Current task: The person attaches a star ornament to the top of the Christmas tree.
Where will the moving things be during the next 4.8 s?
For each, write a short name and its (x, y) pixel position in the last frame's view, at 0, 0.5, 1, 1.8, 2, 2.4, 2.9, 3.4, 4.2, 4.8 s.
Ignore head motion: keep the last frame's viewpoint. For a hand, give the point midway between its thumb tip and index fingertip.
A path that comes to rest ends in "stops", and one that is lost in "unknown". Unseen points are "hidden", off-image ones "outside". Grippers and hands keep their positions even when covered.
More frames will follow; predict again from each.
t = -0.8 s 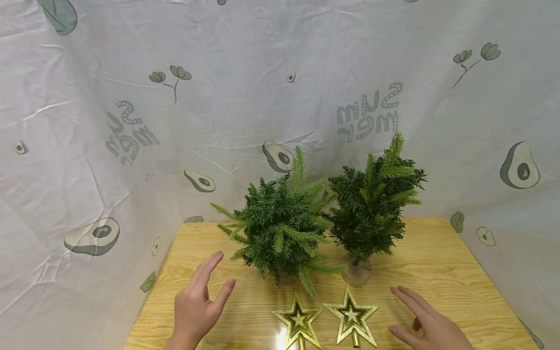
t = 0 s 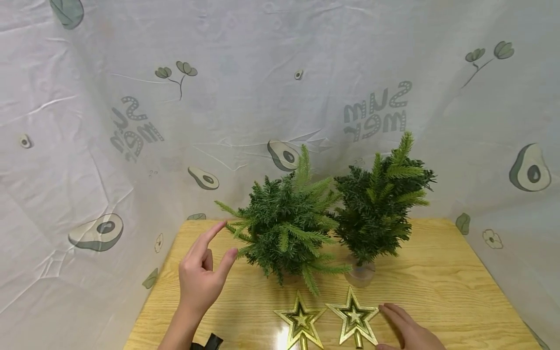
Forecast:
gold star tree topper: (354, 316) (354, 316) (354, 316) (352, 314) (353, 314) (355, 314) (349, 315) (346, 313) (348, 312) (357, 304)
left hand: (236, 236) (253, 218) (263, 210) stops
right hand: (382, 324) (379, 323) (377, 318) (374, 316) (374, 318) (376, 319) (375, 317) (375, 309) (379, 309) (393, 302)

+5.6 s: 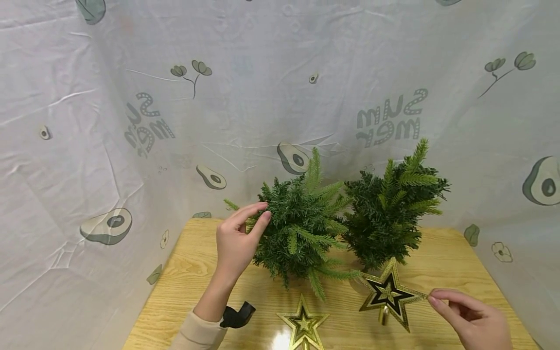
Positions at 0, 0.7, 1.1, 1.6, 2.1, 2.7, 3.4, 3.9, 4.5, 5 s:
gold star tree topper: (388, 294) (397, 281) (401, 272) (394, 251) (381, 225) (363, 202) (340, 182) (323, 169) (310, 158) (303, 158)
right hand: (439, 298) (457, 283) (463, 271) (459, 249) (444, 226) (420, 201) (396, 180) (376, 166) (360, 156) (350, 155)

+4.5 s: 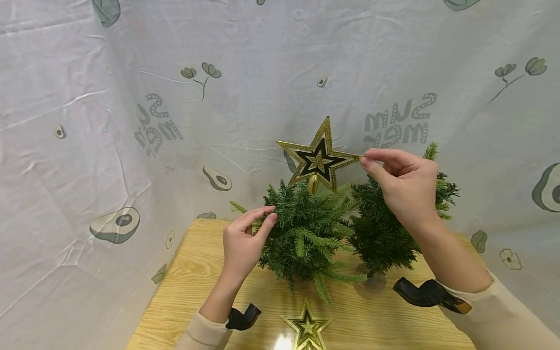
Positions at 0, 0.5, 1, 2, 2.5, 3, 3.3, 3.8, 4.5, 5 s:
gold star tree topper: (318, 160) (311, 160) (308, 164) (305, 165) (305, 167) (306, 171) (305, 173) stops
right hand: (369, 159) (359, 158) (353, 158) (342, 157) (339, 159) (339, 164) (338, 166) (338, 169) (338, 170) (347, 162)

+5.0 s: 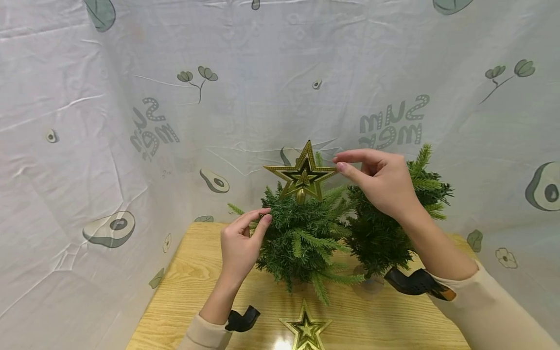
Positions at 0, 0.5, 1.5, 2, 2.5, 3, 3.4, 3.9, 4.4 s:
gold star tree topper: (304, 177) (302, 179) (270, 177) (249, 175) (234, 175) (228, 175) stops
small bushy green Christmas tree: (299, 233) (296, 235) (272, 234) (257, 232) (245, 231) (240, 231) stops
left hand: (276, 214) (272, 211) (246, 204) (227, 204) (214, 205) (208, 208) (207, 208) (199, 209) (216, 228)
right hand: (342, 163) (367, 160) (416, 149) (429, 144) (429, 148) (425, 155) stops

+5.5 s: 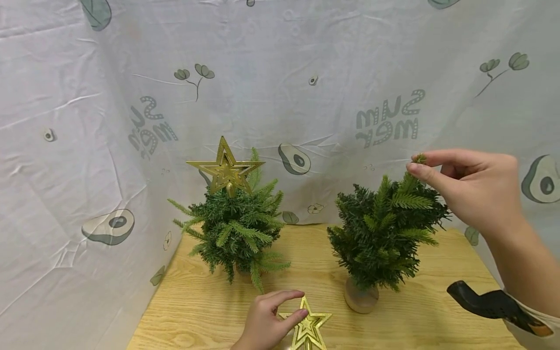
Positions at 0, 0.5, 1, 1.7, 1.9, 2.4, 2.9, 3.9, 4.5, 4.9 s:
gold star tree topper: (306, 324) (306, 324) (307, 323) (307, 323) (306, 322) (305, 323) (305, 323) (308, 324) (314, 322) (317, 319)
small dark green Christmas tree with wooden base: (380, 235) (377, 244) stops
left hand: (311, 303) (308, 314) (306, 326) (305, 331) (305, 331) (304, 333) (304, 331) (303, 317) stops
right hand: (420, 166) (416, 176) (414, 183) (422, 181) (433, 179) (446, 194) (438, 210) (440, 220) stops

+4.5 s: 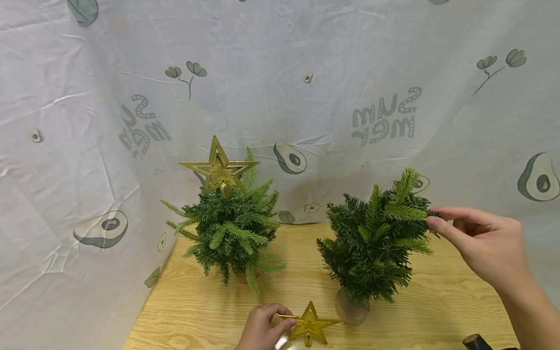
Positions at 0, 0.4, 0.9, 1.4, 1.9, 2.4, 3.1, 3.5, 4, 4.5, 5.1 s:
gold star tree topper: (310, 324) (312, 322) (317, 319) (321, 316) (327, 309) (331, 291) (340, 267) (348, 248) (357, 224) (360, 190) (367, 155)
left hand: (301, 319) (302, 318) (305, 314) (306, 311) (311, 302) (313, 287) (319, 263) (324, 244) (330, 221) (333, 189) (339, 154)

